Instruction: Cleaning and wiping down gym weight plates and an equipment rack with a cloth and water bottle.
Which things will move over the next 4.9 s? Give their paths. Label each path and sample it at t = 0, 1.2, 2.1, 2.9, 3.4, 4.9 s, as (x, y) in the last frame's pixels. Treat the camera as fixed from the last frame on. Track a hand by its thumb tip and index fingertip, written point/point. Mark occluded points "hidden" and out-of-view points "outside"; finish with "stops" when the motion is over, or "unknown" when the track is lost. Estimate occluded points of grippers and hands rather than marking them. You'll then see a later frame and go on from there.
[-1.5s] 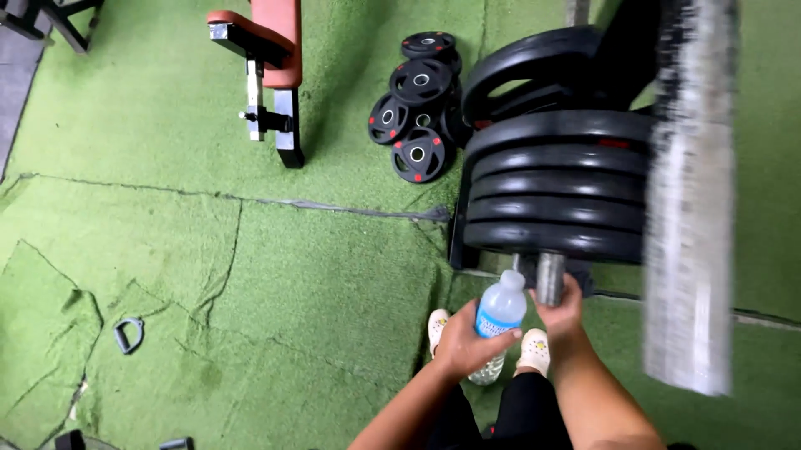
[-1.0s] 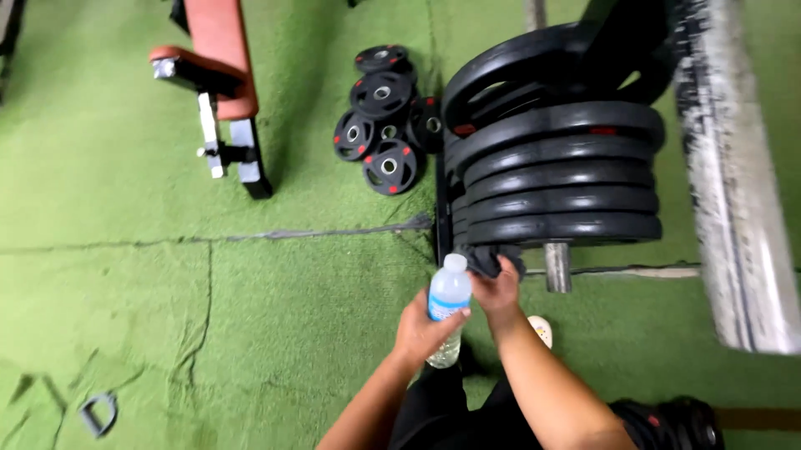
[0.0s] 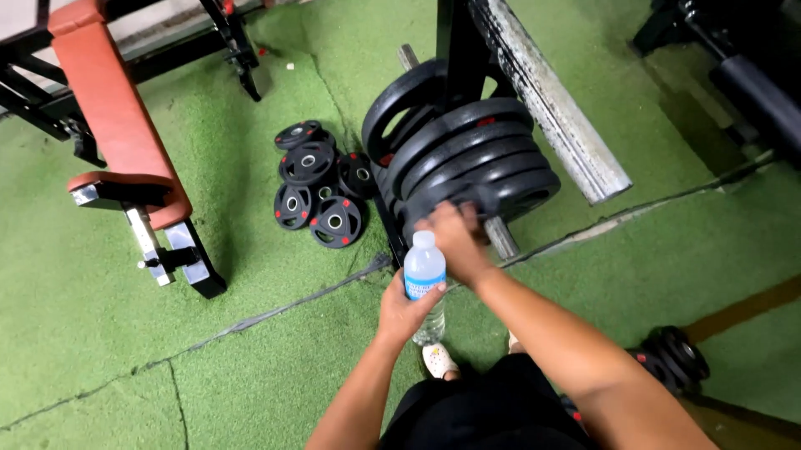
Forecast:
clear water bottle with blue label: (425, 286) (412, 279) (455, 282) (767, 411) outside outside
dark gray cloth: (448, 207) (412, 179) (476, 189) outside outside outside
left hand: (443, 286)/(424, 267) (427, 276)/(408, 265) (469, 283)/(458, 263) (750, 435)/outside outside outside
right hand: (428, 242)/(423, 232) (406, 200)/(394, 190) (483, 233)/(465, 204) outside outside outside

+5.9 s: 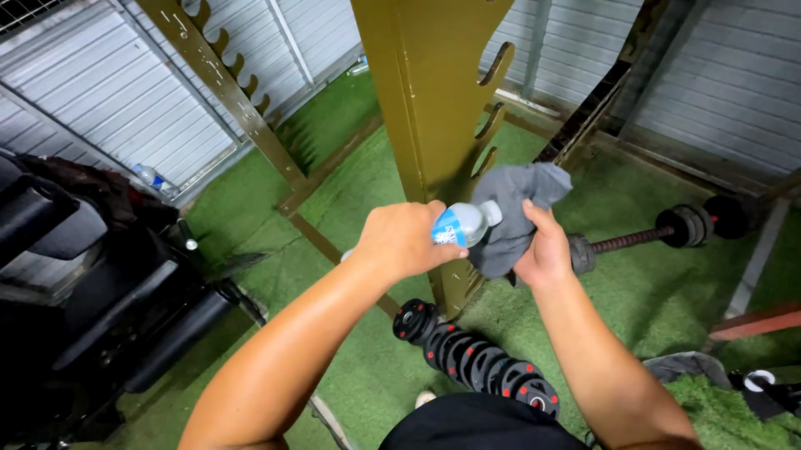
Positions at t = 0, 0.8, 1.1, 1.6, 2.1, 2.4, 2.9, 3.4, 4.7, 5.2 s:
clear water bottle with blue label: (441, 230) (401, 161) (405, 164) (404, 174) (403, 182) (388, 194) (388, 192) (366, 189) (404, 157) (404, 156)
dark gray cloth: (516, 215) (509, 11) (440, 69) (440, 70) (437, 117) (422, 86) (423, 115) (386, 8) outside outside
left hand: (463, 258)/(435, 225) (427, 175)/(394, 127) (432, 174)/(394, 126) (430, 176)/(399, 134) (417, 186)/(399, 138) (383, 189)/(379, 124) (385, 189)/(383, 123) (353, 197)/(328, 89) (418, 170)/(393, 120) (419, 162)/(390, 105)
right hand: (528, 203)/(518, 185) (496, 66)/outside (454, 112)/(453, 59) (453, 115)/(452, 61) (436, 158)/(436, 114) (424, 131)/(429, 72) (423, 161)/(427, 114) (415, 55)/outside outside outside

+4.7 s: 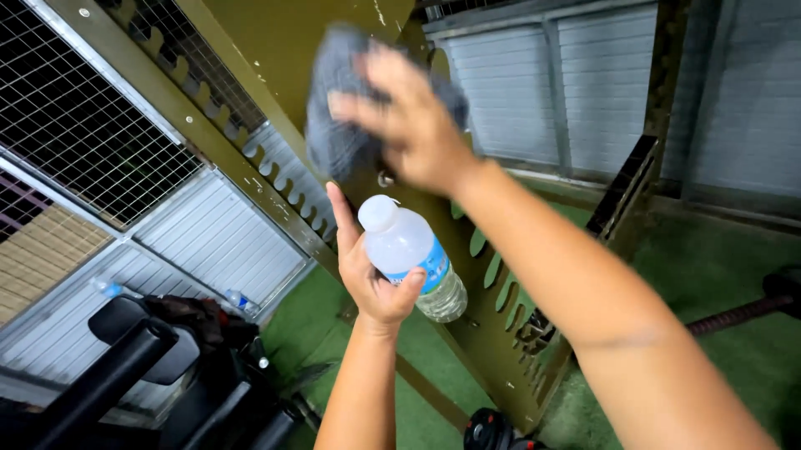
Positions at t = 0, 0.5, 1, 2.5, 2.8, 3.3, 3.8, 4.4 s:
clear water bottle with blue label: (414, 259) (415, 257) (404, 333) (314, 398) (361, 409) (362, 407) (365, 387) (339, 419)
dark gray cloth: (369, 105) (348, 77) (362, 129) hidden (477, 395) (418, 307) (475, 421) hidden
left hand: (422, 270)/(407, 228) (424, 263)/(404, 217) (411, 337)/(392, 274) (315, 412)/(332, 358) (367, 415)/(374, 372) (367, 416)/(373, 373) (368, 397)/(381, 361) (328, 433)/(364, 403)
right hand: (400, 130)/(353, 90) (375, 99)/(321, 62) (375, 161)/(322, 151) unknown

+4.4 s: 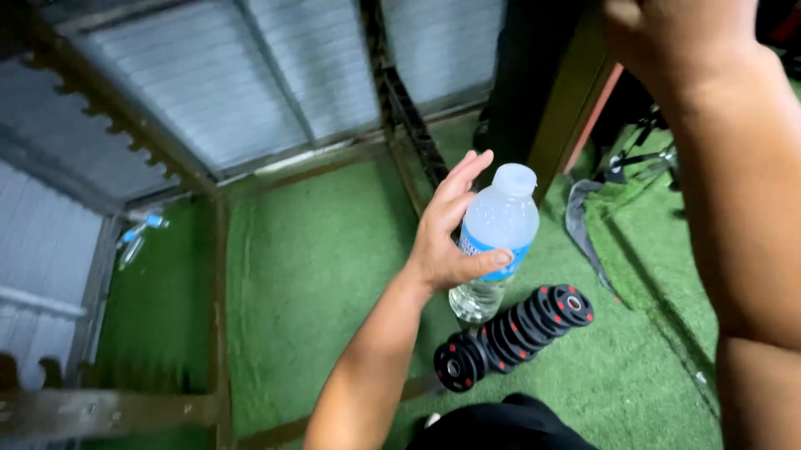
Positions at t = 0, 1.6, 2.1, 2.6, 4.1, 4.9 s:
clear water bottle with blue label: (493, 244) (728, 260) (785, 367) (743, 320) (653, 199) (589, 218)
dark gray cloth: hidden hidden hidden outside (770, 335) (639, 314)
left hand: (505, 259)/(498, 205) (749, 282)/(772, 211) outside (764, 340)/outside (630, 207)/(701, 192) (586, 226)/(622, 214)

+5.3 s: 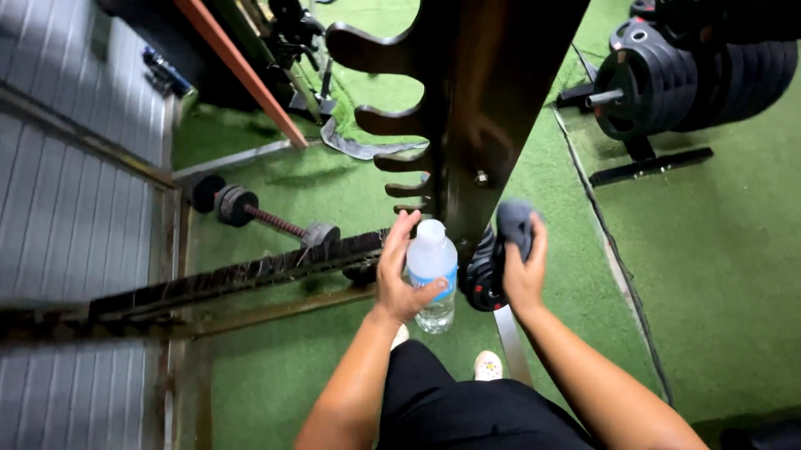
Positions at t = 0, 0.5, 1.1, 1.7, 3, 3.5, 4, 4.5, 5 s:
clear water bottle with blue label: (432, 276) (366, 301) (351, 288) (355, 291) (350, 298) (347, 302) (341, 311) (338, 313) (350, 317)
dark gray cloth: (516, 228) (476, 266) (468, 281) (446, 269) (442, 241) (427, 252) (439, 221) (449, 225) (442, 259)
left hand: (448, 282)/(425, 232) (376, 314)/(380, 270) (359, 301)/(366, 259) (362, 302)/(372, 258) (357, 310)/(373, 260) (352, 313)/(369, 263) (344, 325)/(368, 270) (339, 328)/(363, 272) (356, 330)/(372, 282)
right hand: (511, 243)/(532, 218) (466, 261)/(496, 263) (484, 270)/(493, 248) (435, 262)/(454, 230) (426, 245)/(450, 227) (420, 262)/(441, 237) (425, 247)/(449, 222) (435, 255)/(458, 231) (434, 279)/(464, 260)

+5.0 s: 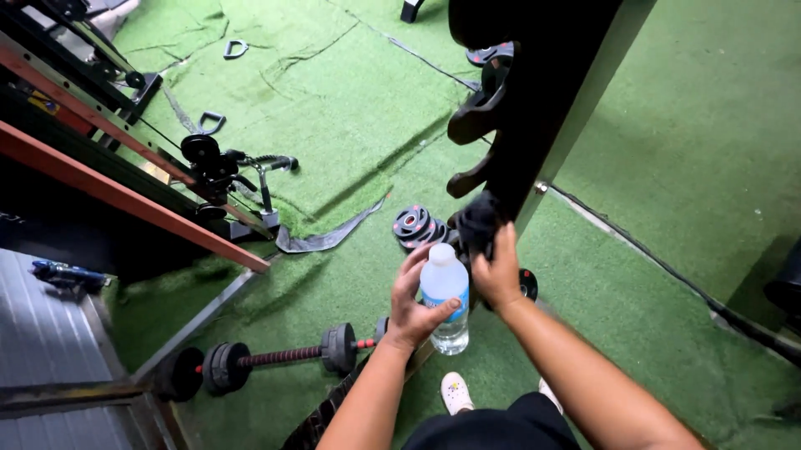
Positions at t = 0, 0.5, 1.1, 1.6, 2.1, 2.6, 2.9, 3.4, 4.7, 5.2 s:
clear water bottle with blue label: (446, 297) (440, 316) (429, 317) (415, 321) (405, 344) (435, 294) (449, 233) (470, 178) (460, 132) (477, 93)
dark gray cloth: (478, 226) (477, 255) (465, 292) (551, 178) (510, 222) (550, 158) (487, 129) (442, 52) outside outside
left hand: (460, 302)/(445, 259) (456, 322)/(435, 285) (444, 328)/(427, 289) (428, 338)/(411, 292) (424, 360)/(405, 305) (458, 300)/(431, 250) (472, 232)/(437, 194) (492, 168)/(455, 141) (473, 134)/(452, 70) (470, 105)/(467, 16)
right hand: (479, 247)/(498, 216) (468, 269)/(485, 252) (465, 295)/(462, 270) (477, 229)/(459, 208) (484, 255)/(470, 231) (489, 196)/(480, 181) (515, 165)/(495, 134) (469, 95)/(450, 43) (620, 64)/outside (547, 32)/outside

